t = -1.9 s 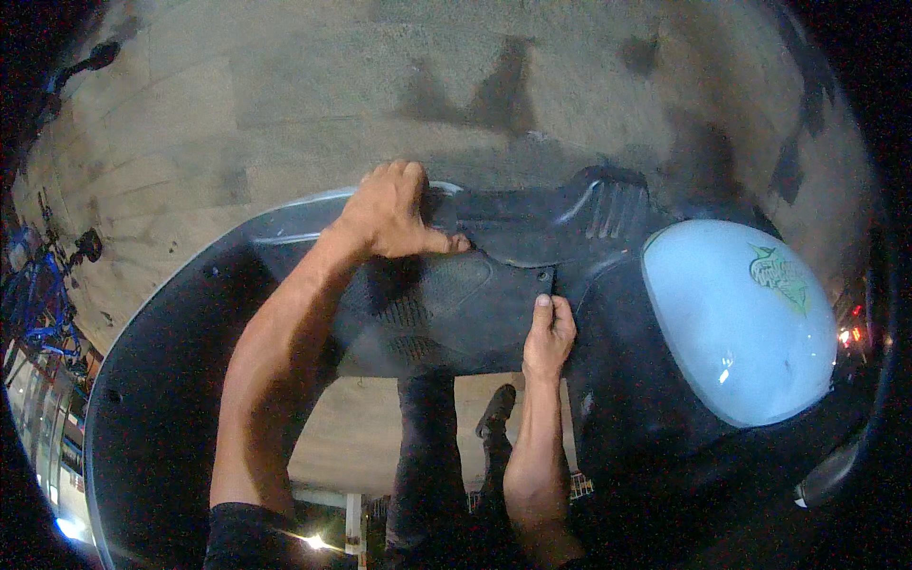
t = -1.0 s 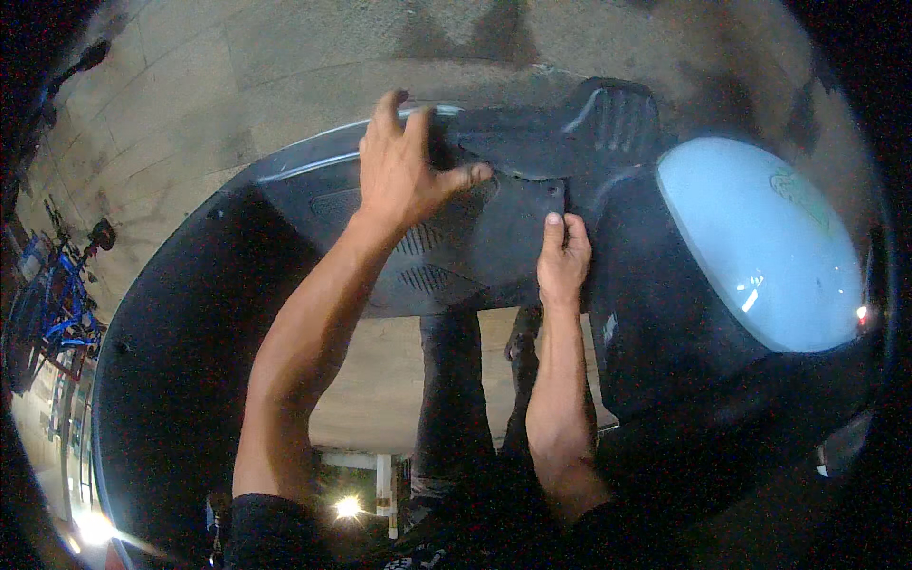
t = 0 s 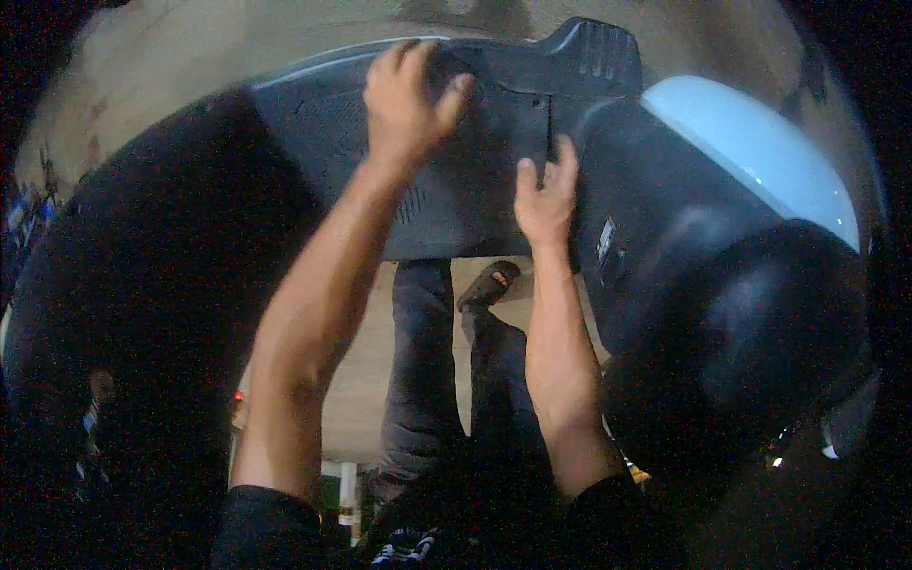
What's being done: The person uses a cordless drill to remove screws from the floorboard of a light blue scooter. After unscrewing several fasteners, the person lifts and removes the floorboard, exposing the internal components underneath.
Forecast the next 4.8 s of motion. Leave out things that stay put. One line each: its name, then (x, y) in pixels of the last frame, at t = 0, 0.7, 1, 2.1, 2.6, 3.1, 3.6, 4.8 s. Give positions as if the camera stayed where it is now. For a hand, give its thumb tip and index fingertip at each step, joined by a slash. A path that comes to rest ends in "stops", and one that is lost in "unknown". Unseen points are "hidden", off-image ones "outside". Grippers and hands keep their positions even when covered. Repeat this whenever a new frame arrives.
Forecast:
red and black cordless drill: hidden (442, 292) (442, 292) (409, 233) (413, 261) (416, 276) (388, 240) (384, 245)
left hand: (463, 89)/(435, 49) (407, 260)/(406, 230) (402, 284)/(405, 264) (386, 220)/(385, 202) (391, 223)/(405, 206) (385, 229)/(394, 223) stops
right hand: (527, 162)/(554, 142) (455, 197)/(468, 155) (464, 286)/(458, 278) (423, 223)/(416, 213) (403, 264)/(404, 257) (398, 273)/(405, 264) (368, 251)/(375, 244) (365, 255)/(369, 252)

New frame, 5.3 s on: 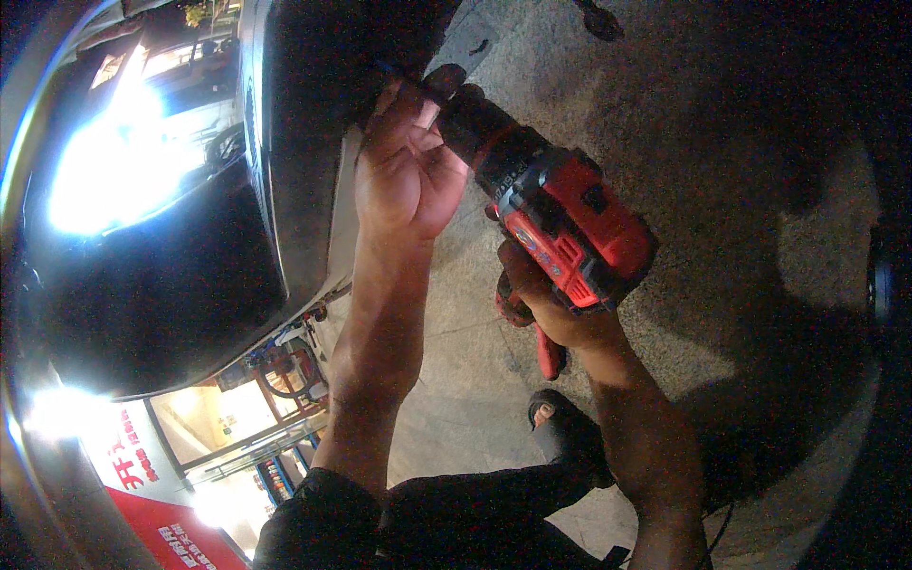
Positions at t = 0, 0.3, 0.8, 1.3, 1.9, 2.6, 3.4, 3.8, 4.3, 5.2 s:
red and black cordless drill: (559, 217) (554, 223) (551, 226) (550, 227) (527, 231) (544, 226) (546, 262) (611, 302) (711, 331) (691, 367)
left hand: (415, 100)/(415, 72) (419, 106)/(414, 73) (416, 106)/(413, 66) (410, 105)/(400, 69) (399, 103)/(404, 67) (395, 105)/(391, 71) (387, 102)/(408, 90) (397, 91)/(408, 72) (559, 237)/(555, 221) (436, 231)/(431, 203)
right hand: (507, 251)/(514, 242) (505, 247)/(509, 234) (506, 248)/(509, 232) (495, 256)/(499, 232) (495, 251)/(499, 212) (501, 258)/(499, 243) (507, 282)/(507, 256) (578, 322)/(580, 290) (742, 335)/(727, 274) outside

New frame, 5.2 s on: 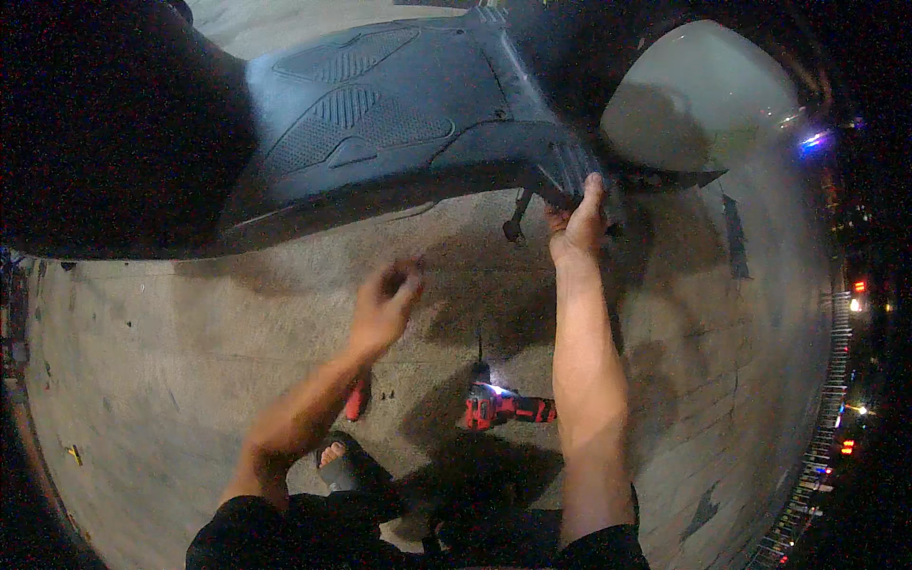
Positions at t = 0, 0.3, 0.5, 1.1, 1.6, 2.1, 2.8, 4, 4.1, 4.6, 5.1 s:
red and black cordless drill: (499, 406) (499, 406) (499, 406) (490, 404) (526, 372) (580, 301) (516, 266) (588, 274) (591, 275) (550, 276) (584, 313)
black plastic side panel with ribbed footrest: (534, 152) (534, 152) (534, 152) (534, 152) (534, 152) (526, 154) (534, 153) (551, 169) (551, 170) (548, 171) (559, 178)
left hand: (418, 277)/(412, 257) (465, 213)/(426, 148) (456, 208)/(424, 163) (367, 224)/(367, 216) (410, 359)/(406, 340) (487, 173)/(517, 100) (485, 159)/(514, 101) (494, 168)/(520, 107) (492, 166)/(522, 106) (482, 169)/(512, 107) (493, 172)/(523, 119)
right hand: (597, 173)/(579, 173) (586, 170)/(569, 177) (593, 175)/(562, 175) (489, 413)/(494, 386) (506, 392)/(525, 354) (537, 322)/(558, 293) (485, 268)/(493, 240) (569, 271)/(566, 253) (570, 275)/(571, 257) (520, 284)/(529, 255) (545, 322)/(571, 290)

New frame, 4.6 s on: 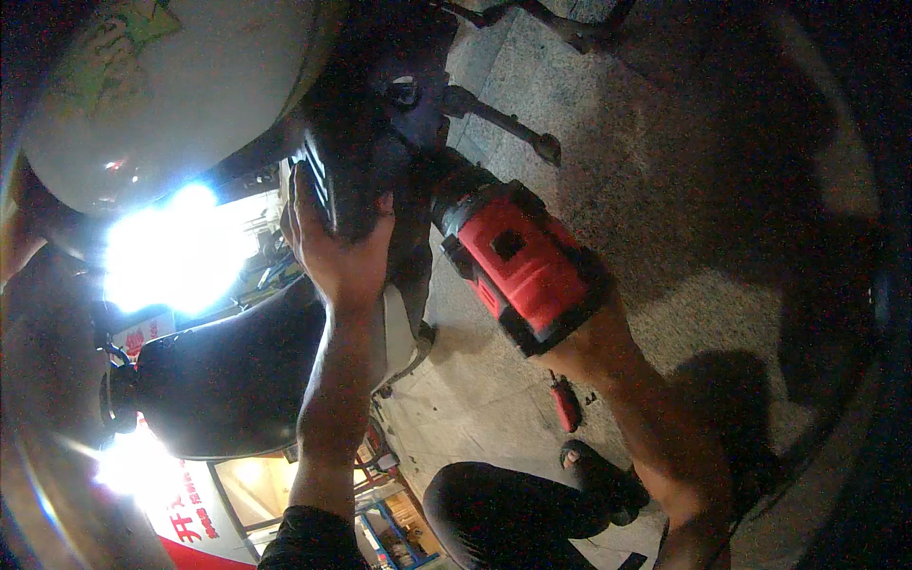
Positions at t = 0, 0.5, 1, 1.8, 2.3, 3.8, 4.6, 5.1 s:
red and black cordless drill: (519, 259) (579, 311) (729, 335) (771, 295) (810, 305) (810, 305) (810, 305) (803, 270)
black plastic side panel with ribbed footrest: (346, 178) (359, 163) (412, 206) (597, 265) (627, 252) (535, 248) stops
left hand: (384, 202)/(300, 171) (390, 193)/(314, 155) (423, 254)/(348, 213) (630, 273)/(610, 220) (635, 286)/(592, 233) (278, 315)/(245, 304) (254, 329)/(216, 298) (277, 340)/(214, 312)
right hand: (485, 311)/(495, 235) (574, 336)/(570, 255) (698, 363)/(701, 322) (788, 333)/(766, 272) (435, 277)/(434, 211) (109, 271)/(134, 228) (679, 477)/(683, 424) (841, 321)/(822, 224)

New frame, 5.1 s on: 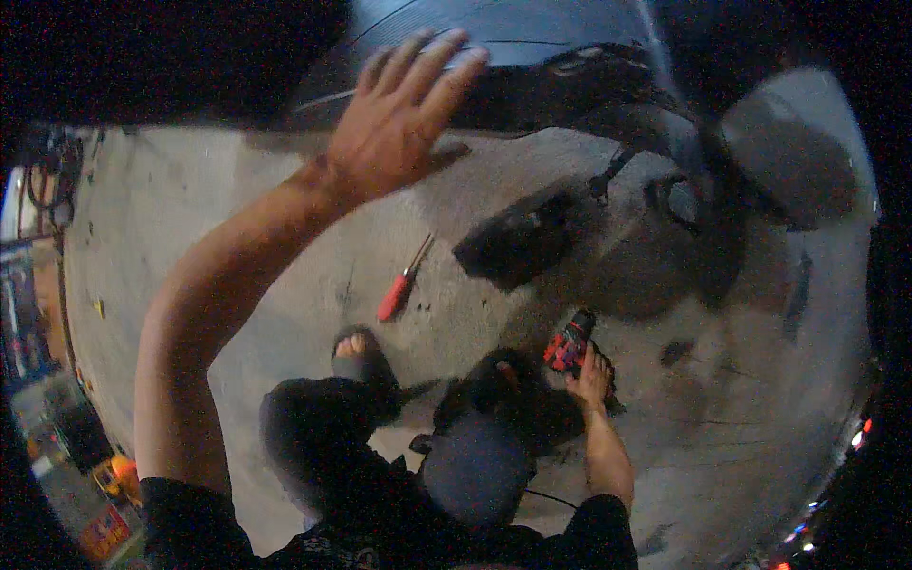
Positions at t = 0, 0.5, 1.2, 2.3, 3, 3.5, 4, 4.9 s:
red and black cordless drill: (571, 346) (582, 487) (128, 400) (95, 97) outside outside outside outside
left hand: (451, 147)/(477, 63) (250, 395)/(247, 369) (79, 345)/(92, 344) outside outside (745, 17)/(698, 65) outside outside/(418, 33)
right hand: (573, 376)/(595, 344) (557, 516)/(585, 489) (133, 396)/(146, 395) (62, 92)/(88, 82) unknown

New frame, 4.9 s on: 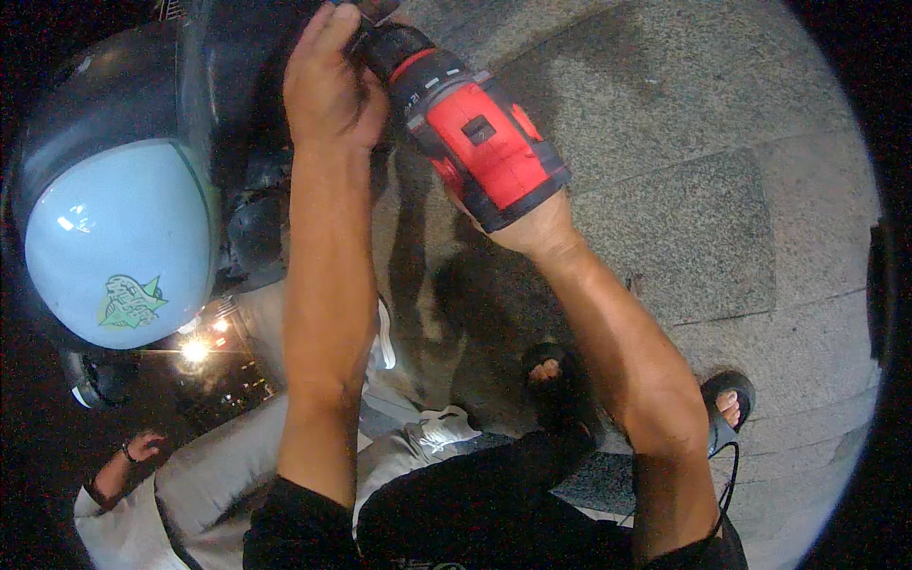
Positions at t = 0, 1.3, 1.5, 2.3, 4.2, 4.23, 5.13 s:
red and black cordless drill: (473, 140) (477, 141) (448, 153) (447, 168) (499, 167) (497, 167) (647, 307)
left hand: (349, 3)/outside (338, 6)/outside (324, 11)/(363, 3) (333, 22)/(351, 2) (315, 15)/(344, 5) (314, 13)/(345, 3) (371, 96)/(394, 87)
right hand: (446, 183)/(472, 92) (422, 186)/(417, 132) (407, 201)/(454, 104) (406, 216)/(407, 161) (413, 227)/(417, 184) (415, 227)/(420, 184) (570, 329)/(562, 295)

